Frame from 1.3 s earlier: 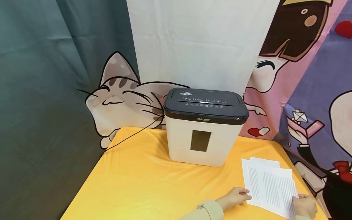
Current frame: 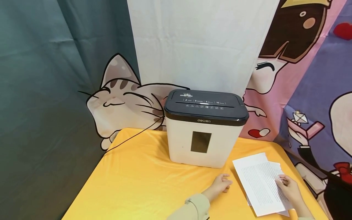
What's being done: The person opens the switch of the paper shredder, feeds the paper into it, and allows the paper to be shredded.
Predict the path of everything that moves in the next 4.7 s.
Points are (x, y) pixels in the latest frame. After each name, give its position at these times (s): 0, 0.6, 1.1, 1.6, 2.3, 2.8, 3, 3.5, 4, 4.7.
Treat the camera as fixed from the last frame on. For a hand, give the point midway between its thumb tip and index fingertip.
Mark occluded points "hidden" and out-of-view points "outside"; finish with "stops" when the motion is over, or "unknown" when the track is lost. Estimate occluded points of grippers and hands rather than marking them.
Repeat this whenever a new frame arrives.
printed paper sheet: (259, 184) (244, 187) (229, 187) (222, 184) (208, 174) (206, 171) (206, 172) (206, 170) (207, 159) (212, 133)
left hand: (232, 180) (222, 169) (218, 173) (209, 174) (194, 171) (191, 169) (190, 169) (189, 168) (189, 157) (191, 128)
right hand: (279, 181) (255, 176) (236, 172) (227, 170) (232, 167) (225, 171) (221, 172) (220, 168) (223, 158) (229, 134)

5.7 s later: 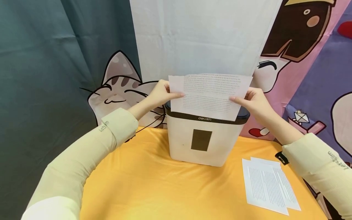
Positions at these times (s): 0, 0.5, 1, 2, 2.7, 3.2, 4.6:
printed paper sheet: (208, 96) (208, 85) (207, 83) (210, 87) (208, 92) (207, 93) hidden
left hand: (184, 93) (184, 82) (184, 80) (188, 85) (186, 91) (185, 89) (188, 95)
right hand: (230, 94) (232, 83) (229, 82) (232, 86) (233, 87) (232, 90) (226, 99)

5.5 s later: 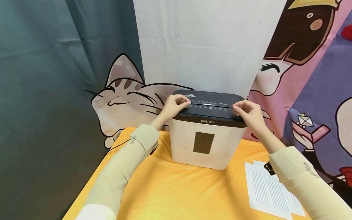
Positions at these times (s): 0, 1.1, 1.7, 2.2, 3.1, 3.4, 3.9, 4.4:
left hand: (190, 103) (186, 129) (202, 153) (211, 171) (234, 193) (243, 192) (253, 199) (253, 201)
right hand: (234, 108) (257, 133) (271, 153) (280, 173) (288, 191) (294, 195) (282, 195) (284, 197)

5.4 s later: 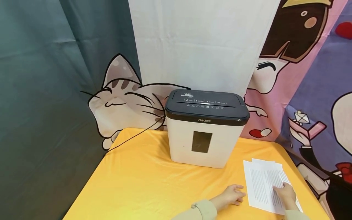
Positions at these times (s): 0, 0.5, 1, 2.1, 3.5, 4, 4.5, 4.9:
printed paper sheet: (266, 187) (262, 181) (257, 184) (223, 195) (201, 177) (203, 175) (203, 172) (203, 167)
left hand: (246, 193) (231, 185) (217, 178) (210, 187) (185, 177) (187, 176) (186, 174) (183, 169)
right hand: (281, 189) (279, 180) (270, 179) (226, 186) (225, 177) (219, 175) (221, 172) (222, 166)

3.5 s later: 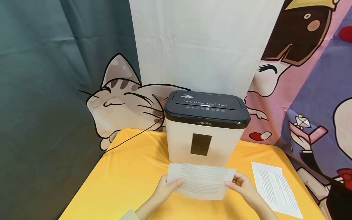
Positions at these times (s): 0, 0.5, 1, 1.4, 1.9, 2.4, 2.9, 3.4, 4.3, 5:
printed paper sheet: (200, 181) (202, 178) (202, 176) (202, 171) (204, 159) (205, 151) (203, 135) (206, 115) (210, 89) (208, 90)
left hand: (184, 181) (186, 179) (185, 178) (182, 172) (179, 159) (177, 149) (175, 133) (176, 116) (181, 88) (183, 90)
right hand: (225, 181) (219, 179) (221, 175) (222, 170) (224, 158) (225, 152) (226, 139) (232, 117) (234, 91) (233, 92)

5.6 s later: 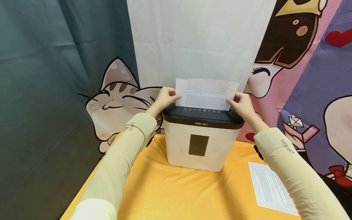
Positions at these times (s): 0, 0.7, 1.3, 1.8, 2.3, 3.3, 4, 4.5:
printed paper sheet: (205, 94) (204, 97) (204, 98) (204, 102) (202, 106) hidden hidden hidden
left hand: (179, 97) (180, 97) (179, 99) (180, 99) (181, 100) (180, 107) (181, 116) (182, 129)
right hand: (227, 98) (226, 102) (226, 103) (225, 105) (224, 104) (235, 110) (250, 118) (257, 128)

